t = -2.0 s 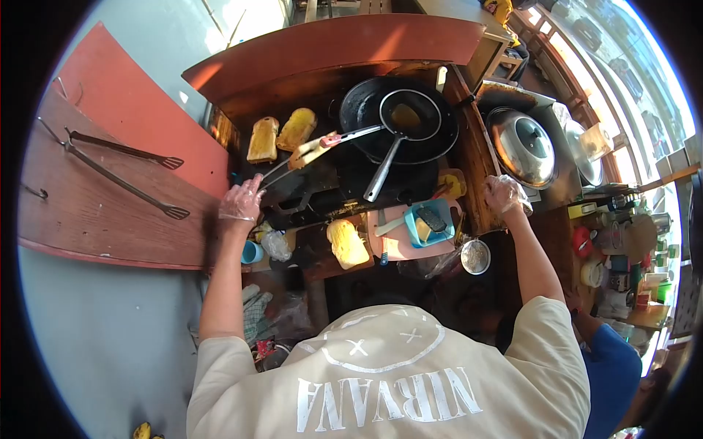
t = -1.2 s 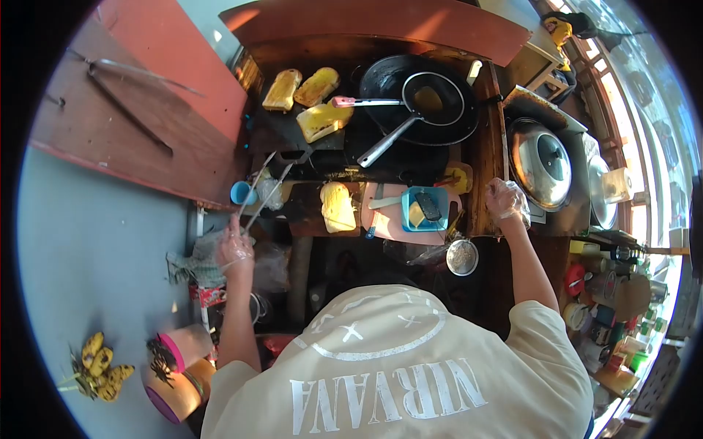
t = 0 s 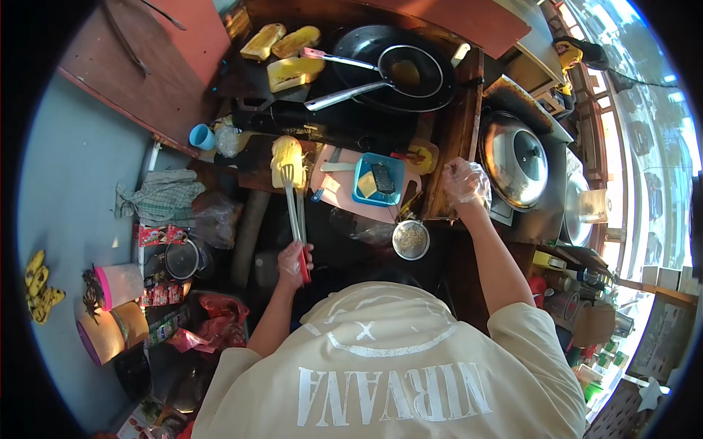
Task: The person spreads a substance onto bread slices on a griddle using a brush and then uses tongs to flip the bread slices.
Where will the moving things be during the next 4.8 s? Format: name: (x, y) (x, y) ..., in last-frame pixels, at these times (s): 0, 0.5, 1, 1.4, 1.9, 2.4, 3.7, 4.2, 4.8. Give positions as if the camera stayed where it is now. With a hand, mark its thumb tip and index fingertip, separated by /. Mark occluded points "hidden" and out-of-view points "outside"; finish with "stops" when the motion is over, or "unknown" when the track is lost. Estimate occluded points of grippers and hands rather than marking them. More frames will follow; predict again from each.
red-handled metal tongs: (295, 219) (272, 201) (201, 117) (220, 102) (211, 116) (193, 147) (123, 62) (99, 63) (99, 63)
bread slice: (288, 162) (267, 159) (222, 76) (241, 78) (245, 81) (249, 77) stops
left hand: (300, 241)/(303, 243) (276, 226)/(280, 227) (188, 130)/(185, 119) (206, 116)/(201, 105) (194, 135)/(193, 135) (175, 173)/(171, 168) unknown

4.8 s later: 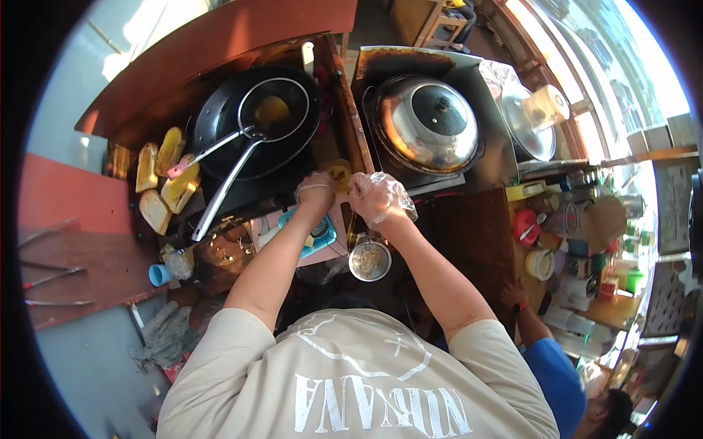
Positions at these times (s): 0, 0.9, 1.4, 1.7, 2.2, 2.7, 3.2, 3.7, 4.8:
red basting brush: (323, 188) (327, 186) (319, 196) (259, 231) (139, 225) (147, 233) (135, 229) (140, 228) (159, 241)
left hand: (326, 190)/(322, 185) (320, 206)/(322, 199) (305, 213)/(309, 212) (250, 254)/(254, 254) (138, 247)/(138, 245) (141, 256)/(140, 247) (132, 252)/(130, 240) (133, 245)/(132, 236) (157, 268)/(154, 259)
right hand: (353, 188)/(354, 182) (351, 192)/(356, 185) (354, 191)/(356, 183) (354, 188)/(355, 184) (365, 185)/(364, 179) (372, 182)/(368, 177) (368, 184)/(368, 181) (364, 183)/(365, 178) (358, 191)/(360, 188)

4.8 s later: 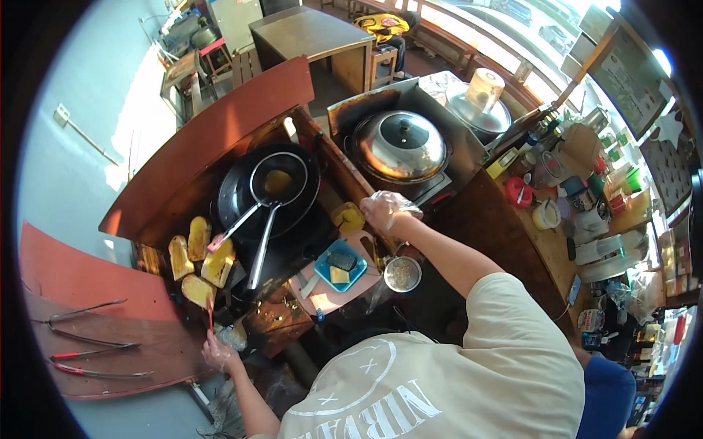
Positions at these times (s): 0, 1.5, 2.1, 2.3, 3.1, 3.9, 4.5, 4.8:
red-handled metal tongs: (97, 363) (97, 363) (97, 363) (100, 364) (171, 333) (191, 286) (199, 268) (187, 260)
red basting brush: (210, 315) hidden hidden hidden (334, 234) stops
toasted bread slice: (199, 238) (199, 238) (199, 238) (199, 238) (199, 238) (199, 238) (197, 235) (185, 229)
left hand: (214, 338)/(209, 331) (348, 244)/(342, 237) (114, 380)/(105, 372) (83, 377)/(79, 364) (154, 374)/(153, 370) (169, 307)/(174, 312) (187, 287)/(191, 295) (173, 287)/(170, 289)

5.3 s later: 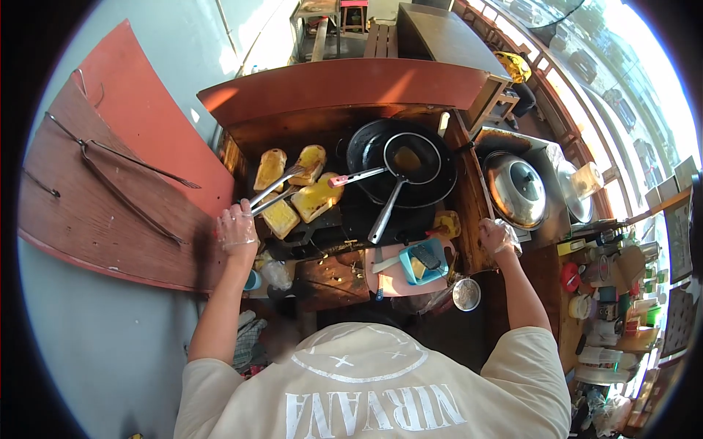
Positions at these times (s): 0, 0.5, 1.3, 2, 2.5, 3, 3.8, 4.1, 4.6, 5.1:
red-handled metal tongs: (267, 195) (238, 222) (255, 197) (238, 206) (233, 223) (266, 258) (302, 238) (294, 253) (253, 252) (251, 235)
left hand: (244, 219)/(243, 202) (231, 253)/(222, 250) (244, 209)/(244, 222) (217, 233)/(214, 213) (214, 252)/(208, 238) (250, 288)/(252, 295) (292, 255)/(296, 267) (278, 281)/(282, 295) (243, 279)/(251, 293) (235, 261)/(239, 274)

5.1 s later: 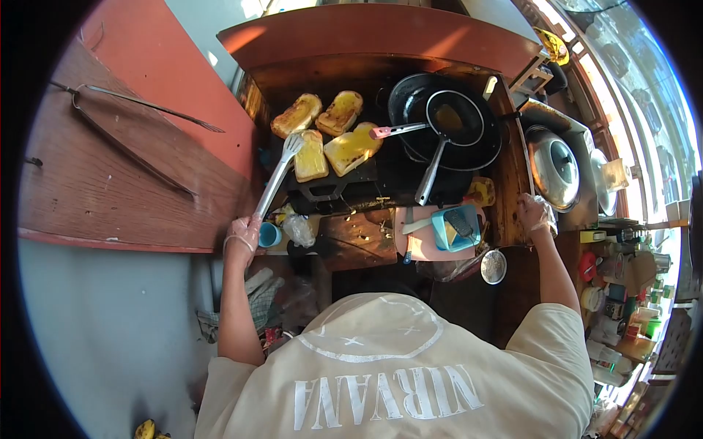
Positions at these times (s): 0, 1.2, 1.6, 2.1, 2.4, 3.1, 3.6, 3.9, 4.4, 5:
red-handled metal tongs: (272, 187) (335, 261) (347, 270) (336, 282) (335, 283) (273, 206) (278, 153) (274, 154) (261, 159) (303, 144)
left hand: (256, 217)/(260, 231) (319, 281)/(316, 280) (334, 295)/(329, 298) (338, 312)/(333, 314) (335, 311)/(342, 318) (268, 222)/(271, 242) (270, 168)/(269, 185) (263, 168)/(265, 186) (252, 185)/(248, 202) (290, 162)/(283, 175)

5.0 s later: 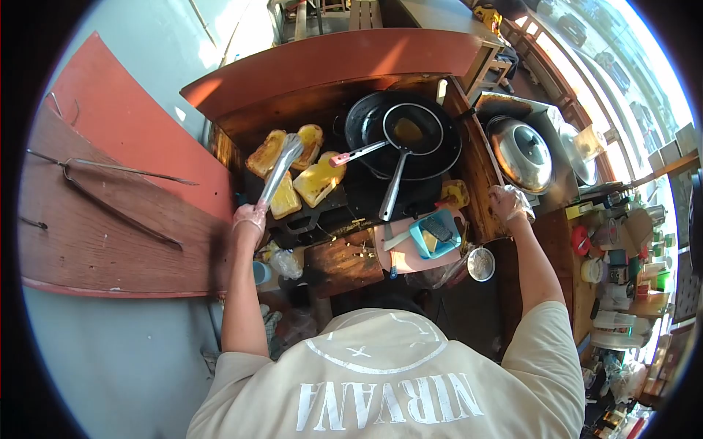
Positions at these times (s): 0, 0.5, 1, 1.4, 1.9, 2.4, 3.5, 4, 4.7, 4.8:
red-handled metal tongs: (272, 183) (248, 199) (248, 209) (247, 218) (257, 262) (266, 267) (267, 256) (273, 247) stops
left hand: (263, 202)/(260, 215) (243, 222)/(244, 238) (240, 226)/(249, 243) (241, 236)/(244, 253) (250, 284)/(259, 300) (255, 295)/(268, 308) (270, 286)/(280, 298) (278, 276)/(293, 287) (287, 272)/(296, 283) (291, 273)/(297, 282)

